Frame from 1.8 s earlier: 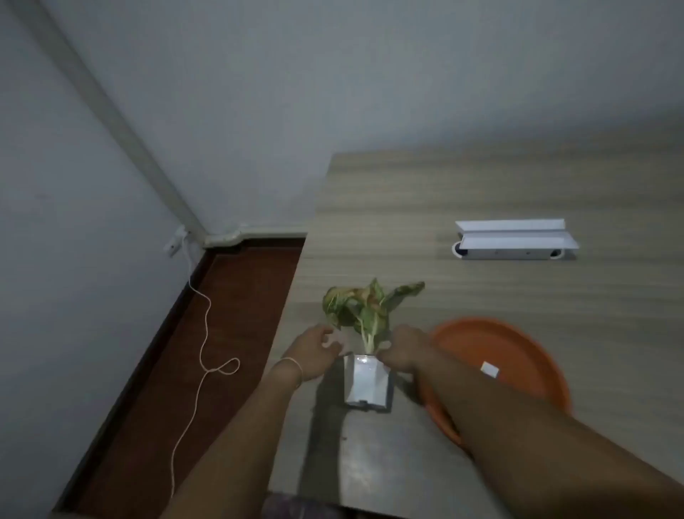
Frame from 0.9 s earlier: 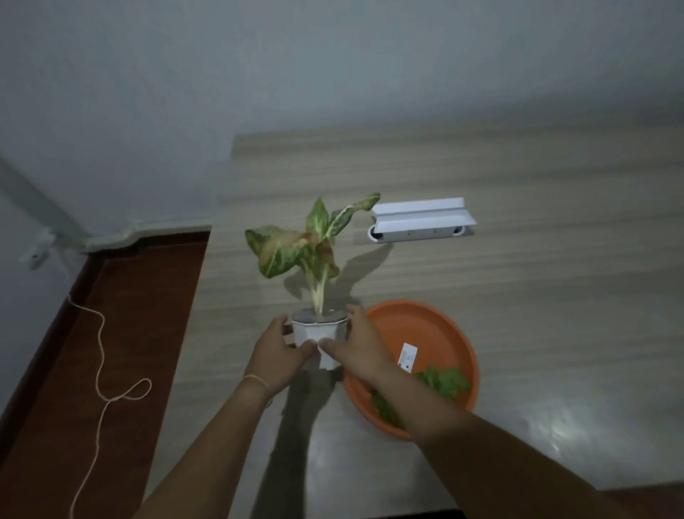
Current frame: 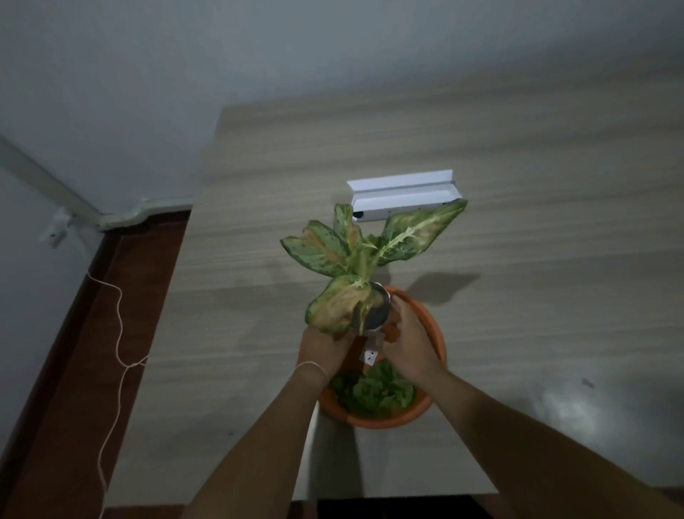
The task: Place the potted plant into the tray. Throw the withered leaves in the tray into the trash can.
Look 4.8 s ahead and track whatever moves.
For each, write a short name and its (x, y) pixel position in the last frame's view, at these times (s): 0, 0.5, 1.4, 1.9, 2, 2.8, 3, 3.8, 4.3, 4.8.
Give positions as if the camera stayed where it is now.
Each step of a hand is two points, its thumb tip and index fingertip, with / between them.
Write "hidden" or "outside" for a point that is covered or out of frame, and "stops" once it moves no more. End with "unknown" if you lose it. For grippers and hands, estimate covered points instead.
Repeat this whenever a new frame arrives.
small clump of green leaves: hidden (350, 386) (345, 371) (208, 445) (147, 488) outside outside outside hidden hidden
bunch of green leaves: hidden (401, 377) (404, 360) (287, 406) (216, 440) outside outside outside hidden hidden
left hand: (355, 329)/(348, 315) (342, 394)/(345, 376) (340, 374)/(338, 368) (206, 458)/(209, 448) (144, 501)/(149, 491) outside outside outside outside outside
right hand: (370, 338)/(379, 299) (409, 380)/(397, 363) (404, 356)/(400, 349) (286, 401)/(282, 399) (214, 436)/(210, 440) outside outside outside (213, 516)/(217, 518) outside/(203, 518)

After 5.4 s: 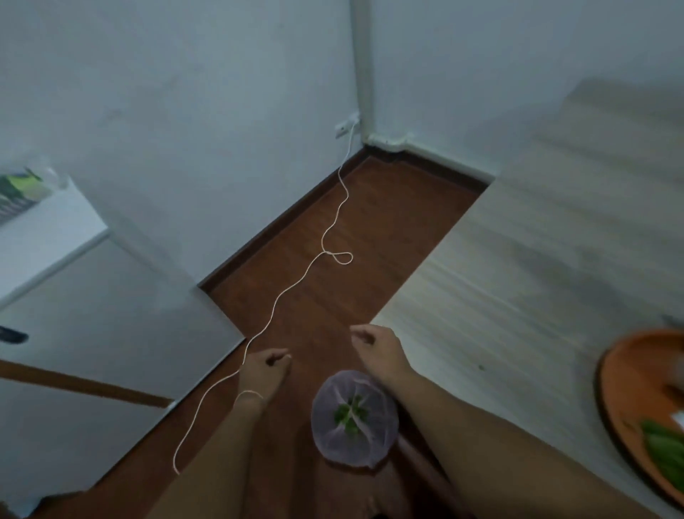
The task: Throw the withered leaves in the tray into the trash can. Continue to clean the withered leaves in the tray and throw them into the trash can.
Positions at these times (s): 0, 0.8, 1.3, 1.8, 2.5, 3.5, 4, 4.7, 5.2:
small clump of green leaves: hidden hidden outside (683, 449) outside (594, 390) (338, 384) (330, 413) (334, 407)
bunch of green leaves: hidden hidden outside outside outside outside (420, 353) (353, 407) (351, 411)
left hand: (291, 360)/(289, 356) (680, 414)/(671, 391) outside (678, 454)/(675, 450) (680, 438)/outside (590, 400)/(596, 392) (340, 398)/(341, 388) (337, 424)/(333, 423) (345, 416)/(345, 414)
right hand: (354, 339)/(349, 330) outside outside outside outside outside (422, 363)/(419, 361) (357, 413)/(360, 419) (365, 413)/(366, 419)

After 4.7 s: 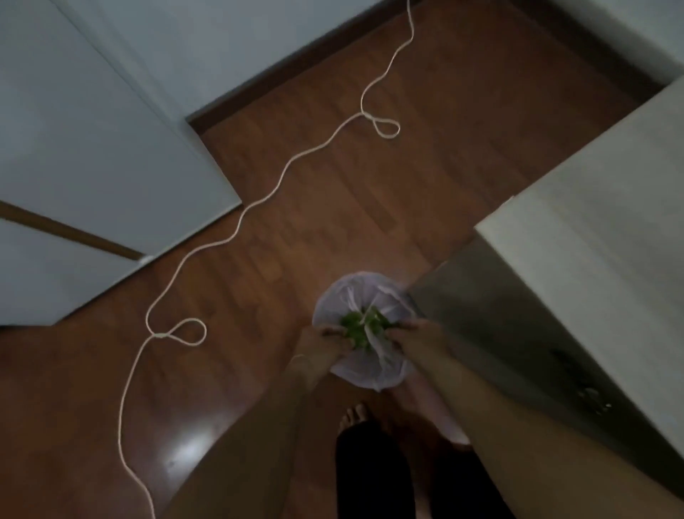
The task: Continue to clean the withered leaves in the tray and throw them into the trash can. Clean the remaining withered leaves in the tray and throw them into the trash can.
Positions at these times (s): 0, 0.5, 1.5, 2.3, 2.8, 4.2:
left hand: (359, 348)/(351, 343) (367, 335)/(366, 332) (384, 313)/(382, 291) outside outside outside
right hand: (386, 336)/(389, 345) (393, 335)/(392, 343) (520, 312)/(519, 301) outside outside outside

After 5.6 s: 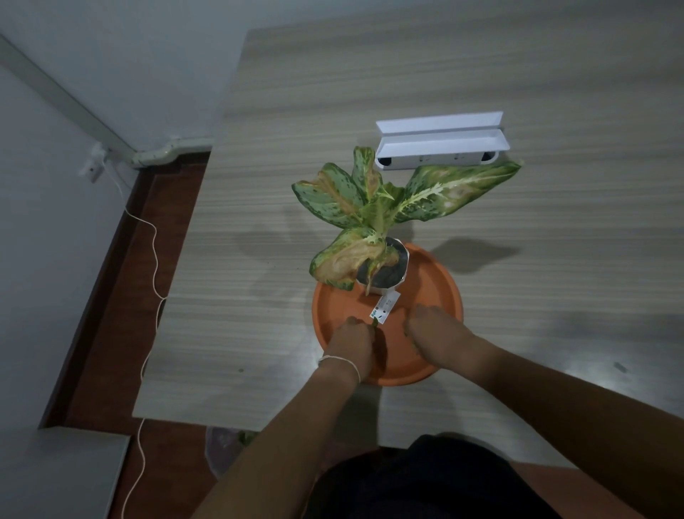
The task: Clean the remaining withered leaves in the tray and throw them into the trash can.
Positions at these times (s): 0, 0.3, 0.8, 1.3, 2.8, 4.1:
small clump of leaf scraps: hidden hidden hidden (331, 335) (204, 474) hidden
small bunch of leaf scraps: hidden hidden (415, 345) (428, 308) (217, 460) hidden
left hand: (366, 337)/(370, 333) (367, 342)/(369, 345) (371, 347)/(362, 347) (330, 335)/(333, 327) (206, 478)/(208, 480) (163, 471)/(174, 471)
right hand: (420, 337)/(415, 334) (418, 340)/(415, 342) (403, 343)/(408, 341) (424, 306)/(420, 293) (215, 458)/(214, 457) (171, 442)/(177, 444)

